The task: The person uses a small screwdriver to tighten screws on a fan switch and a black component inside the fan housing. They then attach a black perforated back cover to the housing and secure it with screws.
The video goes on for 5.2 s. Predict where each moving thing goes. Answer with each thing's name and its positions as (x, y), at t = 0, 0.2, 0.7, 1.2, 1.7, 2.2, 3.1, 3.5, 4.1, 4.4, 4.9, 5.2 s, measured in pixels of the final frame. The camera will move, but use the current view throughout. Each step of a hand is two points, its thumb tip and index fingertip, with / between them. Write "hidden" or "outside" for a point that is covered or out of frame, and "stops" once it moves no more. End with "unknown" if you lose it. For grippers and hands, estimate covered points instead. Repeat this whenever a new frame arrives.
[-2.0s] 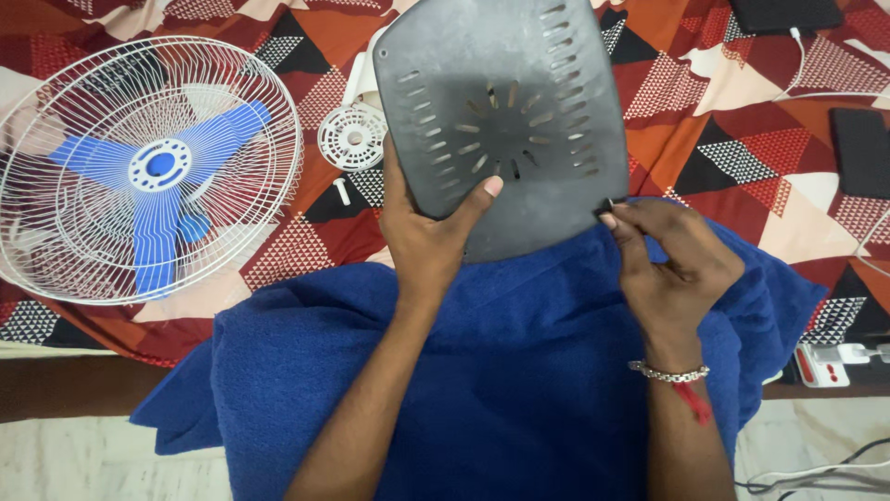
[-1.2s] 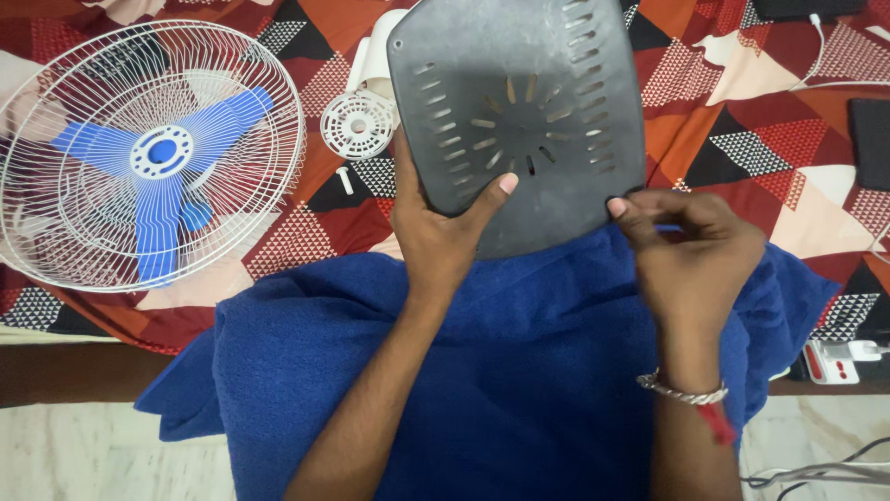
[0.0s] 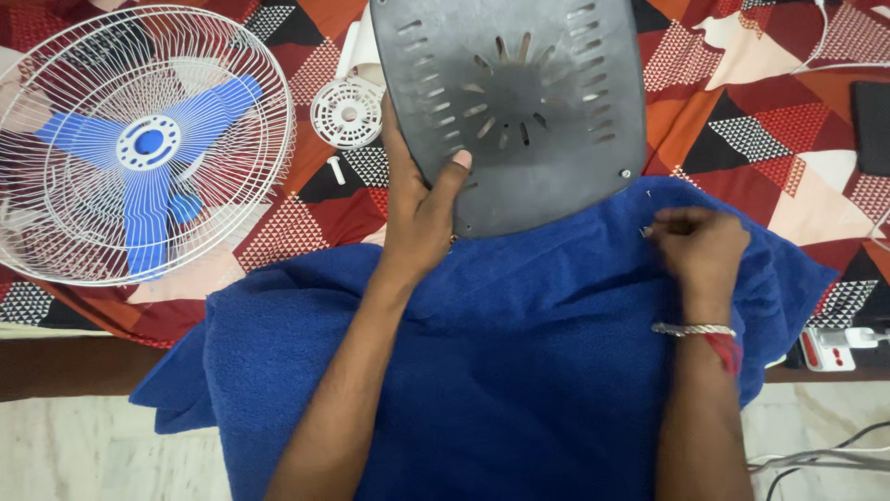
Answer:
fan base with black perforated cover: (512, 92) (523, 87) (537, 57) (540, 52) (544, 55) (544, 57) (522, 51) (522, 59) (528, 68) (527, 76) (518, 100) (525, 111)
small silver screw: (624, 174) (637, 168) (666, 122) (662, 120) (661, 120) (659, 120) (648, 113) (646, 128) (652, 142) (658, 152) (652, 176) hidden
small silver screw: (645, 231) (650, 220) (668, 177) (539, 209) (513, 205) (516, 205) (496, 200) (494, 208) (493, 218) (493, 226) (491, 247) (492, 254)
small silver screw: hidden hidden (645, 228) (645, 228) (645, 228) (645, 228) (645, 228) (645, 228) (690, 161) (741, 82) outside outside
left hand: (464, 159)/(396, 82) (456, 165)/(412, 79) (472, 150)/(427, 71) (466, 148)/(453, 96) (473, 144)/(457, 92) (472, 145)/(456, 95) (448, 142)/(436, 95) (451, 147)/(441, 104) (463, 145)/(453, 112) (463, 155)/(453, 104) (466, 178)/(452, 125) (469, 185)/(455, 129)
right hand: (653, 233)/(663, 220) (644, 237)/(656, 225) (668, 194)/(680, 177) (544, 209)/(552, 196) (519, 210)/(524, 194) (522, 205)/(538, 200) (534, 220)/(540, 197) (688, 204)/(696, 200) (690, 185)/(697, 179) (726, 112)/(745, 98) outside outside

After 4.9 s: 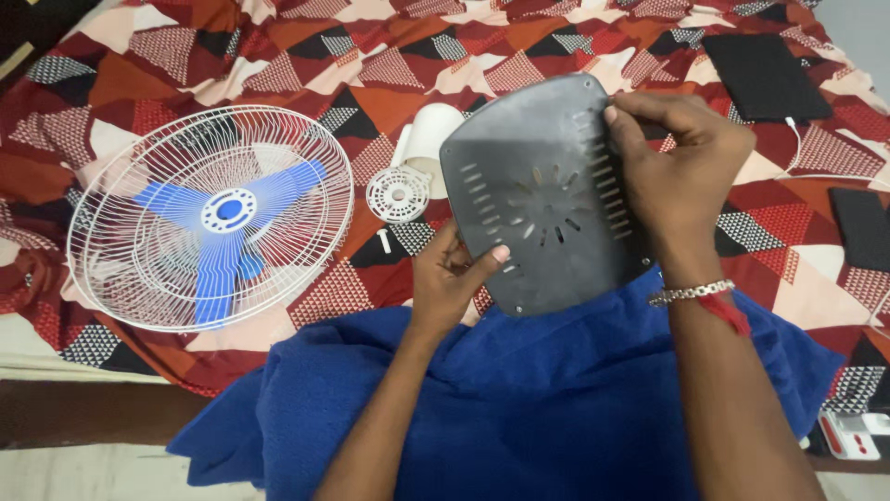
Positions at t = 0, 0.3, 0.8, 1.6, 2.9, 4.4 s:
small silver screw: (609, 100) (591, 89) (588, 94) hidden (591, 90) (601, 94)
right hand: (618, 116)/(622, 100) (608, 111)/(609, 94) (605, 108)/(605, 103) (601, 94)/(603, 85) (661, 267)/(667, 267) (496, 157)/(494, 143)

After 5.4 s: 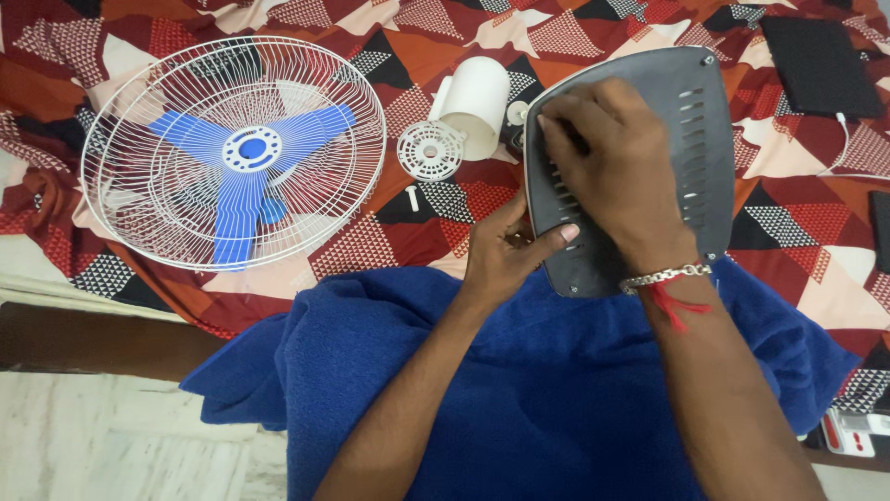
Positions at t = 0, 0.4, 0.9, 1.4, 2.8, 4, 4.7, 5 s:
fan base with black perforated cover: (630, 175) (631, 176) (634, 179) (627, 170) (622, 150) (628, 147) stops
small silver screw: (711, 256) (715, 255) (716, 254) (712, 240) (713, 225) (719, 225) stops
small silver screw: (573, 289) (575, 289) (581, 286) (573, 276) (571, 262) (575, 260) stops
small silver screw: (708, 60) (711, 56) (710, 63) (694, 45) (698, 27) (707, 23) (706, 27) (711, 29)
small silver screw: (541, 116) (538, 117) hidden hidden (534, 73) (539, 69) (538, 76) (543, 78)
left hand: (570, 233)/(552, 173) (572, 232)/(558, 175) (581, 229)/(559, 179) (572, 221)/(545, 182) (561, 157)/(528, 107) (566, 154)/(533, 102) (564, 160)/(531, 108) (569, 162)/(534, 107)
right hand: (546, 121)/(556, 113) (540, 132)/(546, 117) (551, 143)/(551, 131) (556, 158)/(534, 118) (692, 289)/(719, 307) (825, 349)/(850, 351) (710, 317)/(721, 312) (727, 287)/(746, 293)

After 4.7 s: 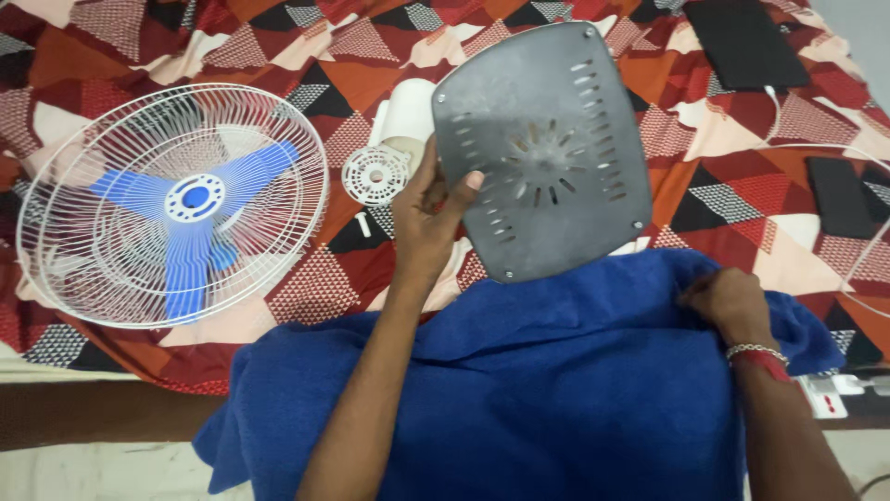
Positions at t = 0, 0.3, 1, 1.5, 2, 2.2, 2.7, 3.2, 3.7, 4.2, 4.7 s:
fan base with black perforated cover: (542, 159) (544, 159) (544, 156) (551, 150) (554, 152) (554, 153) (551, 152) (562, 162) (558, 152) (550, 152) (550, 150)
small silver screw: (509, 273) (510, 274) (508, 273) (516, 261) (518, 262) (519, 263) (515, 261) (525, 269) (522, 261) (512, 257) (513, 258)
small silver screw: (441, 97) (445, 100) (445, 95) (455, 82) (458, 85) (460, 86) (455, 84) (473, 93) hidden hidden hidden
small blue screwdriver: hidden hidden (581, 248) (547, 272) (548, 276) (549, 275) (540, 277) (547, 276) (545, 277) (536, 272) (536, 267)
left hand: (478, 176)/(445, 127) (481, 179)/(447, 127) (482, 180)/(459, 140) (492, 198)/(449, 125) (492, 201)/(450, 131) (492, 202)/(452, 132) (489, 201)/(447, 132) (501, 214)/(462, 146) (492, 206)/(457, 151) (484, 202)/(446, 151) (483, 202)/(449, 153)
right hand: (681, 297)/(691, 291) (685, 269)/(706, 271) (554, 235)/(563, 200) (540, 269)/(545, 268) (544, 266)/(546, 266) (540, 268)/(551, 261) (534, 286)/(529, 263) (545, 263)/(555, 251) (531, 267)/(541, 251) (537, 270)/(547, 264) (537, 270)/(543, 258)

